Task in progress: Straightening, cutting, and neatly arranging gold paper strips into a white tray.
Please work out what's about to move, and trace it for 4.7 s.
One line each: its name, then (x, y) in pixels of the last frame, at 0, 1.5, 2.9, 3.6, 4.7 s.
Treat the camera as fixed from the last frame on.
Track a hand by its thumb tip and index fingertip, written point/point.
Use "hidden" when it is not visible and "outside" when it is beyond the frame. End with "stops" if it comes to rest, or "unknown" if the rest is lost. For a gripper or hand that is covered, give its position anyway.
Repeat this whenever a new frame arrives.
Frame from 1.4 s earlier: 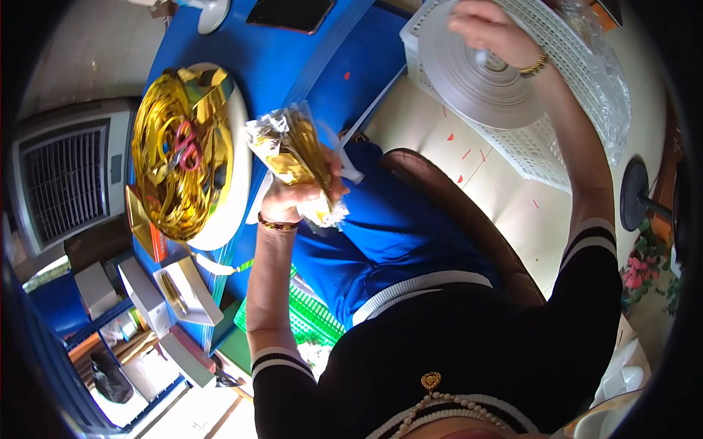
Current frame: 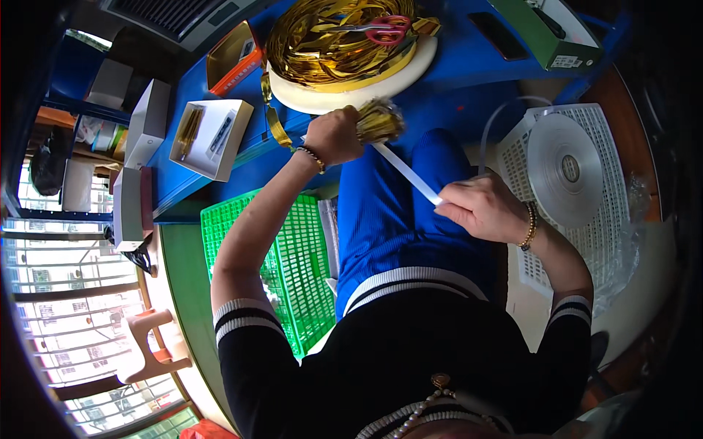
bundle of gold strips in clear wrap: (376, 121) (390, 166) (395, 208) (399, 215) (401, 210)
white tying ribbon: (409, 176) (369, 175) (422, 155) (411, 158) (383, 152)
left hand: (358, 142)/(351, 124) (379, 191)/(368, 164) (385, 209)/(379, 206) (405, 181)/(412, 177) (395, 173)/(405, 185)
right hand: (441, 207)/(453, 202) (391, 154)/(400, 162) (395, 182)/(402, 186) (411, 199)/(414, 200) (415, 187)/(418, 189)

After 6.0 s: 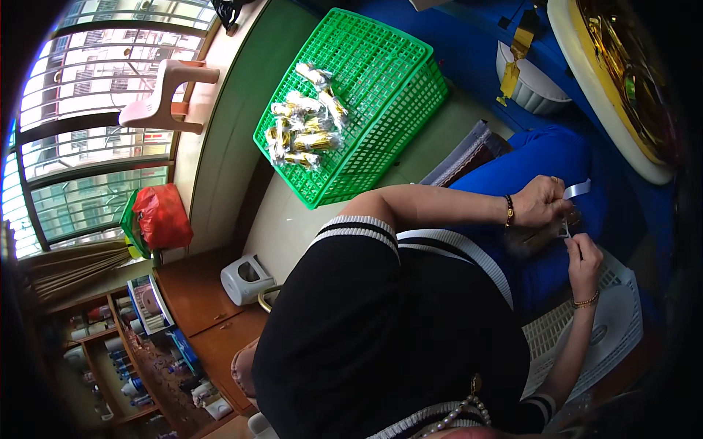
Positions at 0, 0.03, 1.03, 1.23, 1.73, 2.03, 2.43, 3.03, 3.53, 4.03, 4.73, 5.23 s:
bundle of gold strips in clear wrap: (540, 234) (544, 235) (525, 236) (502, 251) (506, 261) (509, 259) (508, 259) (517, 247) (499, 240) (503, 235) (509, 236) (517, 251)
white tying ribbon: (573, 192) (574, 192) (574, 175) (551, 193) (560, 199) (542, 215) (563, 214) (564, 229) (564, 216) (567, 208) (552, 227) (562, 219)
left hand: (568, 205)/(562, 211) (567, 203)/(561, 208) (572, 186)/(567, 206) (548, 200)/(543, 214) (552, 215)/(545, 229) (531, 247)/(536, 247) (529, 249)/(530, 254) (532, 222)/(533, 229) (527, 225)/(533, 221) (530, 226)/(528, 217) (519, 218)/(502, 225) (533, 253)/(523, 257)
right hand: (570, 238)/(575, 245) (570, 241)/(575, 248) (588, 248)/(562, 266) (559, 255)/(536, 274) (548, 268)/(526, 290) (546, 265)/(525, 283) (548, 262)/(549, 266) (532, 260)/(534, 266) (526, 238)/(530, 239) (535, 238)/(536, 236) (601, 222)/(607, 216) unknown

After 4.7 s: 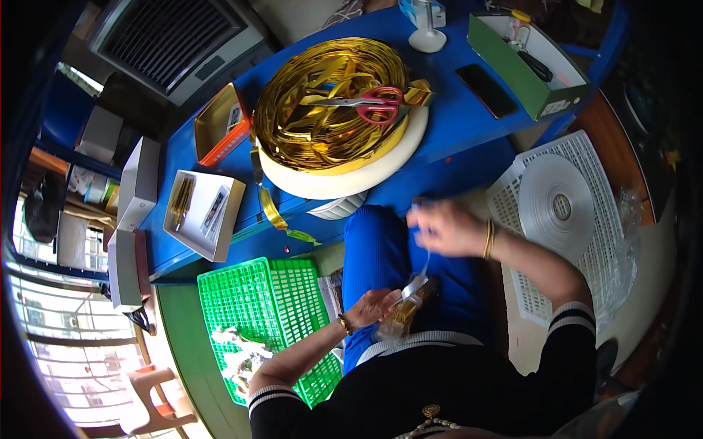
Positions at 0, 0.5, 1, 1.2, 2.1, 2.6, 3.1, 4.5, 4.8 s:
bundle of gold strips in clear wrap: (404, 309) (417, 310) (333, 291) (312, 283) (265, 346) hidden hidden hidden hidden
white tying ribbon: (424, 263) (428, 246) (386, 269) (371, 253) (368, 255) (368, 255) (390, 240) hidden hidden
red-handled scissors: (365, 103) (367, 105) (414, 103) (478, 153) (429, 250) (421, 210) (466, 142) (510, 168) (490, 175)
left hand: (395, 296)/(394, 310) (423, 299)/(429, 303) (336, 280)/(339, 270) (308, 277)/(317, 268) (250, 334)/(256, 343) (246, 342)/(238, 345) (372, 245)/(366, 235) (350, 133)/(352, 127) (243, 169)/(244, 170)
right hand: (420, 231)/(418, 222) (382, 101)/(386, 96) (424, 99)/(432, 87) (500, 176)/(492, 150) (444, 261)/(447, 254) (432, 229)/(444, 216) (466, 163)/(482, 163) (507, 189)/(514, 183) (487, 199)/(493, 191)

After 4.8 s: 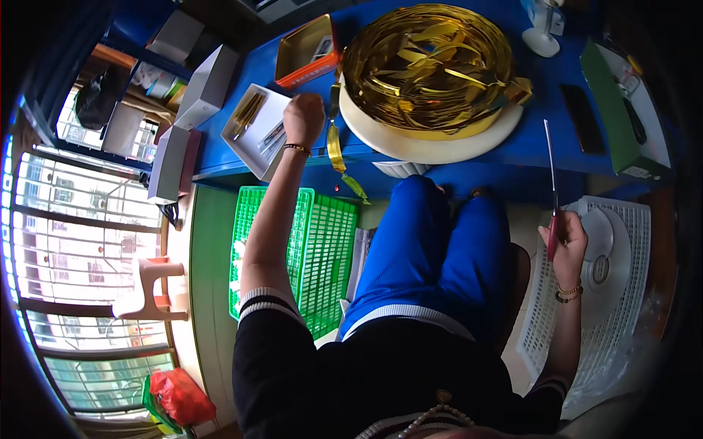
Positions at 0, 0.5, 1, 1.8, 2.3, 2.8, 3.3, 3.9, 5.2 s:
red-handled scissors: (555, 204) (527, 226) (526, 261) (482, 227) (470, 199) (465, 269) (495, 272) (525, 244) (445, 266)
long gold paper strip: (334, 146) (327, 139) (344, 149) (391, 180) (371, 250) (415, 234) (526, 138) (480, 197) (344, 156)
left hand: (321, 101)/(321, 102) (349, 98)/(343, 102) (371, 7)/(365, 7) (300, 215)/(305, 194) (289, 273)/(293, 266) (390, 232)/(390, 209) (521, 175)/(513, 146) (468, 224)/(468, 212) (374, 184)/(359, 172)
right hand: (543, 226)/(552, 221) (523, 255)/(534, 249) (511, 287)/(524, 287) (454, 248)/(459, 247) (441, 216)/(450, 213) (449, 292)/(463, 281) (471, 290)/(488, 284) (498, 258)/(505, 245) (439, 285)/(452, 277)

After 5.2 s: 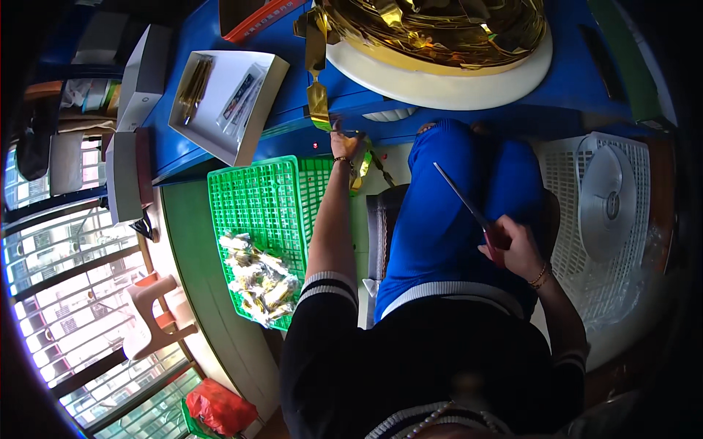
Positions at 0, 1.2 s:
red-handled scissors: (483, 225) (536, 81)
long gold paper strip: (321, 108) (451, 137)
left hand: (362, 133)/(342, 122) (423, 136)/(453, 143)
right hand: (481, 248)/(494, 236) (502, 119)/(488, 84)

